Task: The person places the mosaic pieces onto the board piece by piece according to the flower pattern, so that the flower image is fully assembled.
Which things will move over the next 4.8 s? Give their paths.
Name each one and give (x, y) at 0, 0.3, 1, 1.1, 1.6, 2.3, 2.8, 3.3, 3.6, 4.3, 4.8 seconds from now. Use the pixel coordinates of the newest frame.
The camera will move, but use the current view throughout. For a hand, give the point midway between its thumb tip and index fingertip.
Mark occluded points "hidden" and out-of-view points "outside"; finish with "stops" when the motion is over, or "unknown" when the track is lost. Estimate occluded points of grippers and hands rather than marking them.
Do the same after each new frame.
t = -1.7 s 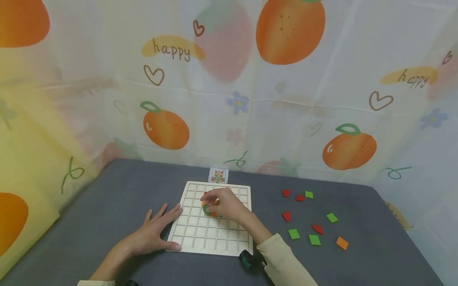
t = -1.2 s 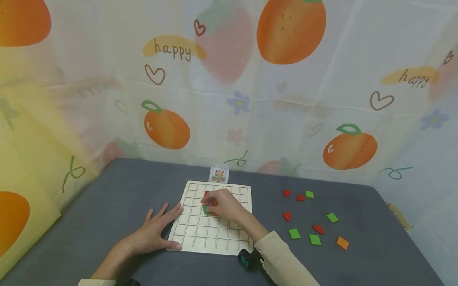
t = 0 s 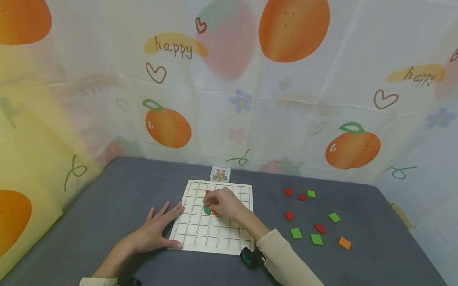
light green square tile: (311, 194) (311, 194) (311, 194) (311, 194) (311, 194) (311, 193) (312, 196) (305, 196) (292, 196) (267, 202) (252, 205)
right hand: (202, 205) (211, 201) (246, 195) (252, 194) (283, 188) (304, 192) (306, 192) (299, 191) (286, 191) (261, 197) (246, 200)

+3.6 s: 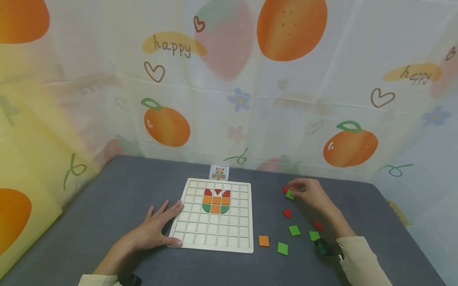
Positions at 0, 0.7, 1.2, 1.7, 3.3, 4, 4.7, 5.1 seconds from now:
light green square tile: (291, 194) (266, 200) (251, 203) (237, 207) (214, 218) stops
right hand: (285, 189) (260, 195) (244, 198) (230, 202) (207, 213) (210, 211) (255, 185) (278, 180)

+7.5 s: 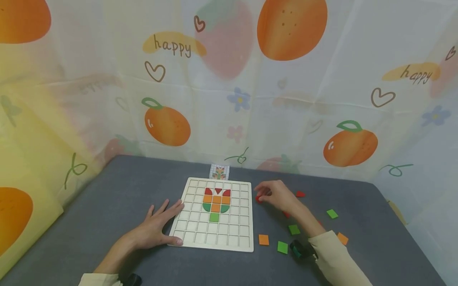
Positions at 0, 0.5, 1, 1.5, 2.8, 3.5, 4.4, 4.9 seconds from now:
red quarter-circle tile: (259, 199) (247, 205) (234, 210) (225, 217) stops
right hand: (253, 195) (240, 201) (226, 207) (217, 215) (216, 217) (237, 204) (292, 189) (295, 192)

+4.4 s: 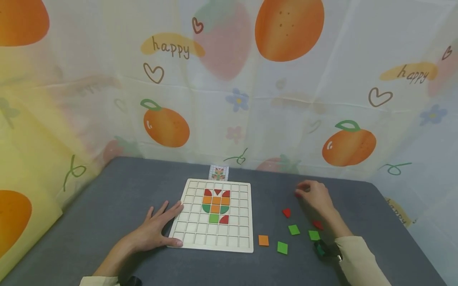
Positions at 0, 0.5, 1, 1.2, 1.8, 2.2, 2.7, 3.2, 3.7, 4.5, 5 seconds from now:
red quarter-circle tile: (298, 193) (299, 195) (298, 193) (298, 193) (284, 195) (272, 197) (258, 200) (247, 204) (232, 208) (211, 215) (203, 217)
right hand: (291, 189) (294, 193) (291, 191) (291, 191) (277, 191) (265, 192) (251, 197) (238, 201) (225, 204) (204, 211) (196, 214)

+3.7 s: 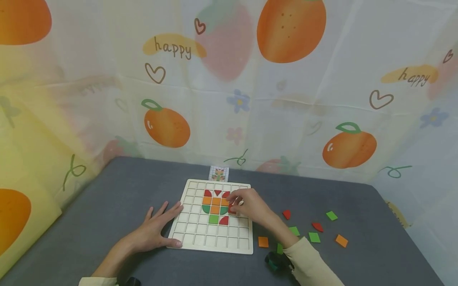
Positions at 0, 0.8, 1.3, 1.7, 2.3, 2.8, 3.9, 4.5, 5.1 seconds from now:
red quarter-circle tile: (233, 209) (211, 216) (203, 218) stops
right hand: (225, 205) (204, 212) (196, 214) (195, 214) (196, 214) (195, 214) (226, 205) (260, 201) (305, 205)

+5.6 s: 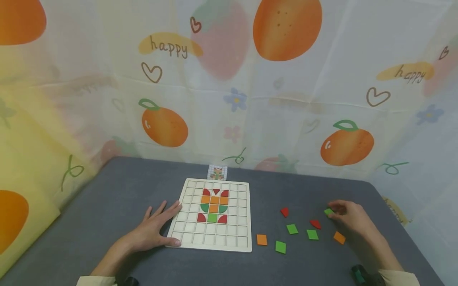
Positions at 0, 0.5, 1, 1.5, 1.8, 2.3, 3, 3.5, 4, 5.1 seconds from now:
light green square tile: (329, 213) (325, 212) (311, 209) (294, 209) (284, 210) (269, 211) (244, 216) (234, 218) stops
right hand: (322, 210) (319, 208) (305, 204) (288, 203) (278, 204) (262, 205) (237, 210) (227, 212) (225, 214) (229, 213)

